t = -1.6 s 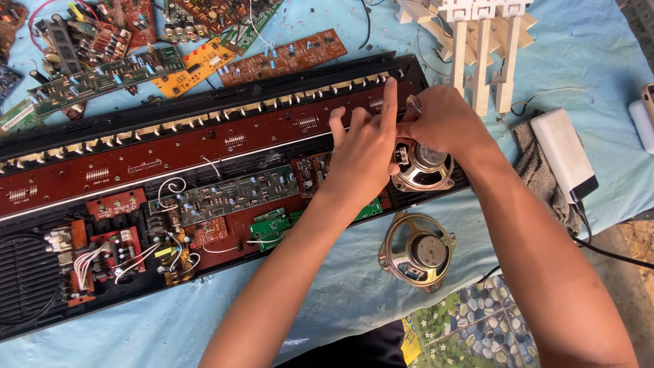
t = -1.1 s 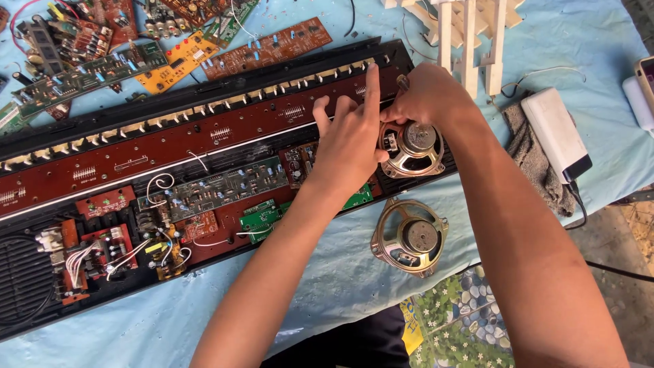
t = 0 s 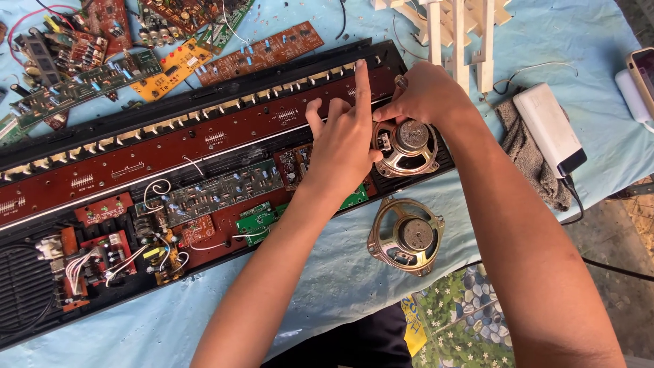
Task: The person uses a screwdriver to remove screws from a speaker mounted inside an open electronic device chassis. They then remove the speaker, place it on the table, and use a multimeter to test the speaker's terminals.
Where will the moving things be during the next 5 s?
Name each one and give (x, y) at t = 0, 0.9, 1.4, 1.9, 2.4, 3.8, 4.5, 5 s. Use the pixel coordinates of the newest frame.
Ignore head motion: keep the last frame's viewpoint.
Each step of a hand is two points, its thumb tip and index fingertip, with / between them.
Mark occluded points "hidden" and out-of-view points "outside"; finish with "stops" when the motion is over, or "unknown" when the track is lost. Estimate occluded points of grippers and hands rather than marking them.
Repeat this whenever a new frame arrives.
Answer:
clear-handled tester screwdriver: (400, 84) (478, 67) (465, 82) (423, 109) (421, 104) (487, 91) (483, 105) (486, 107)
left hand: (382, 158)/(363, 68) (361, 122)/(365, 129) (372, 133)/(369, 130) (371, 136)/(371, 123) (373, 136)/(371, 124) (373, 113)/(373, 117) (365, 114)/(366, 129) (369, 112)/(365, 127)
right hand: (373, 118)/(398, 120) (479, 2)/(479, 42) (454, 84)/(465, 73) (422, 106)/(422, 106) (421, 100)/(422, 98) (514, 83)/(495, 87) (507, 101)/(493, 100) (510, 104)/(495, 103)

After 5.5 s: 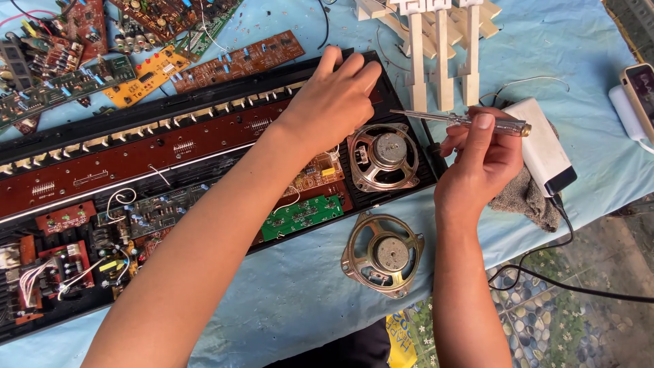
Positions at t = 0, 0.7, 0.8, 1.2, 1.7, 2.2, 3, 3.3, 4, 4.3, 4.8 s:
clear-handled tester screwdriver: (463, 121) (466, 121) (465, 121) (466, 121) (458, 123) (456, 107) (396, 124) (407, 118) (403, 128) (405, 119) (423, 108)
left hand: (345, 121)/(343, 126) (357, 127)/(348, 131) (353, 125)/(348, 127) (358, 115)/(358, 117) (355, 119)/(354, 121) (352, 133)/(352, 134) (351, 130)/(349, 132) (353, 132)/(351, 136) (349, 129)/(349, 134) (352, 130)/(347, 133) (349, 133)/(344, 132)
right hand: (488, 118)/(474, 117) (489, 117)/(476, 117) (491, 119)/(477, 118) (489, 117)/(479, 117) (480, 117)/(470, 117) (463, 99)/(457, 102) (390, 123)/(389, 120) (398, 116)/(400, 115) (394, 129)/(394, 119) (399, 119)/(401, 111) (426, 103)/(421, 99)

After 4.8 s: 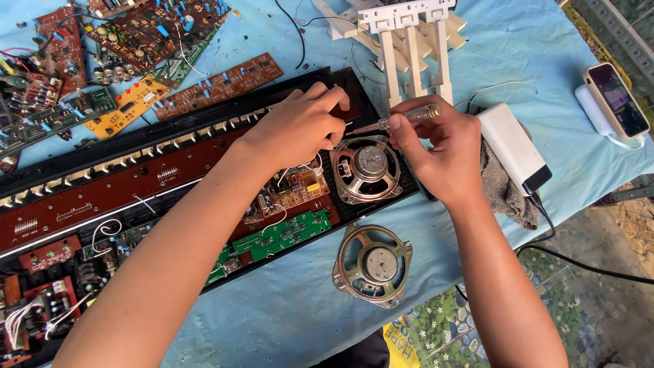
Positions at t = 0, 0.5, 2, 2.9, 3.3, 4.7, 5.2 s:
clear-handled tester screwdriver: (395, 121) (401, 122) (360, 167) (362, 155) (363, 154) (484, 157) (442, 141)
left hand: (329, 147)/(324, 147) (328, 134)/(330, 135) (333, 118)/(334, 133) (328, 141)/(326, 139) (333, 145)/(326, 143) (293, 285)/(299, 284) (369, 175)/(378, 146)
right hand: (398, 116)/(392, 112) (406, 117)/(403, 113) (348, 169)/(340, 162) (359, 162)/(353, 155) (360, 160)/(352, 152) (492, 137)/(495, 138) (442, 120)/(451, 124)

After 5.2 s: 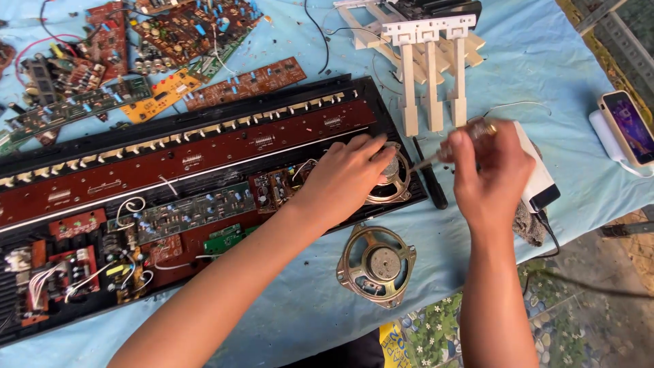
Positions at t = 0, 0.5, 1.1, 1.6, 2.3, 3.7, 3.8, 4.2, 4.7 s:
clear-handled tester screwdriver: (453, 149) (448, 174) (443, 183) (450, 176) (440, 177) (509, 196) (514, 220) (429, 196) (411, 192)
left hand: (380, 178)/(391, 151) (378, 180)/(385, 161) (380, 180)/(386, 161) (376, 176)/(383, 163) (373, 177)/(385, 158) (380, 180)/(390, 152) stops
right hand: (454, 129)/(462, 134) (445, 162)/(462, 168) (426, 184)/(435, 181) (448, 181)/(457, 180) (442, 182)/(443, 159) (499, 201)/(514, 176) (534, 208)/(527, 180) (415, 200)/(423, 202) (407, 202)/(416, 206)

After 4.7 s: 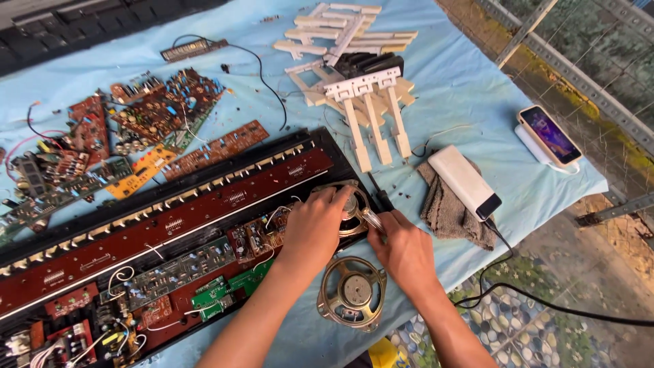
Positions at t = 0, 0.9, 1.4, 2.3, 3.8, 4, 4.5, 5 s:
clear-handled tester screwdriver: (372, 220) (620, 164) (583, 172) (581, 172) (581, 161) (582, 168) (560, 148) (561, 148)
right hand: (370, 230)/(379, 232) (610, 158)/(619, 142) (539, 184)/(580, 149) (536, 183)/(577, 143) (539, 159)/(614, 148) (541, 157)/(601, 156) (520, 152)/(559, 134) (521, 154)/(557, 140)

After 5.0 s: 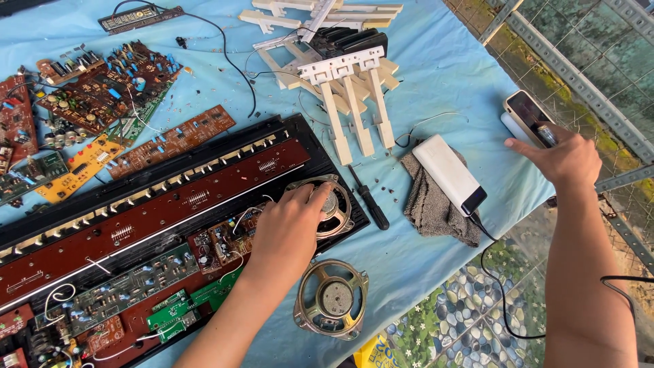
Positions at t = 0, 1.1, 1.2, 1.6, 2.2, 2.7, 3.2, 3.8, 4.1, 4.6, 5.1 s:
clear-handled tester screwdriver: (548, 136) (562, 149) (564, 149) (550, 156) (368, 214) (370, 218) (370, 219) (368, 218) (371, 219) (368, 220) (402, 251)
left hand: (315, 215)/(328, 185) (315, 215)/(327, 186) (315, 214)/(327, 186) (319, 214)/(326, 184) (328, 222)/(326, 183) (329, 216)/(323, 186) (328, 221)/(325, 187) (324, 220)/(322, 186) (305, 191)/(308, 159) (263, 191)/(288, 170) (325, 208)/(329, 204)
right hand: (507, 142)/(544, 127) (517, 155)/(547, 141) (521, 154)/(554, 137) (533, 133)/(514, 137) (351, 215)/(352, 210) (355, 215)/(354, 212) (357, 216)/(355, 213) (361, 214)/(357, 211) (359, 215)/(356, 211) (357, 218)/(355, 214) (369, 239)/(373, 247)

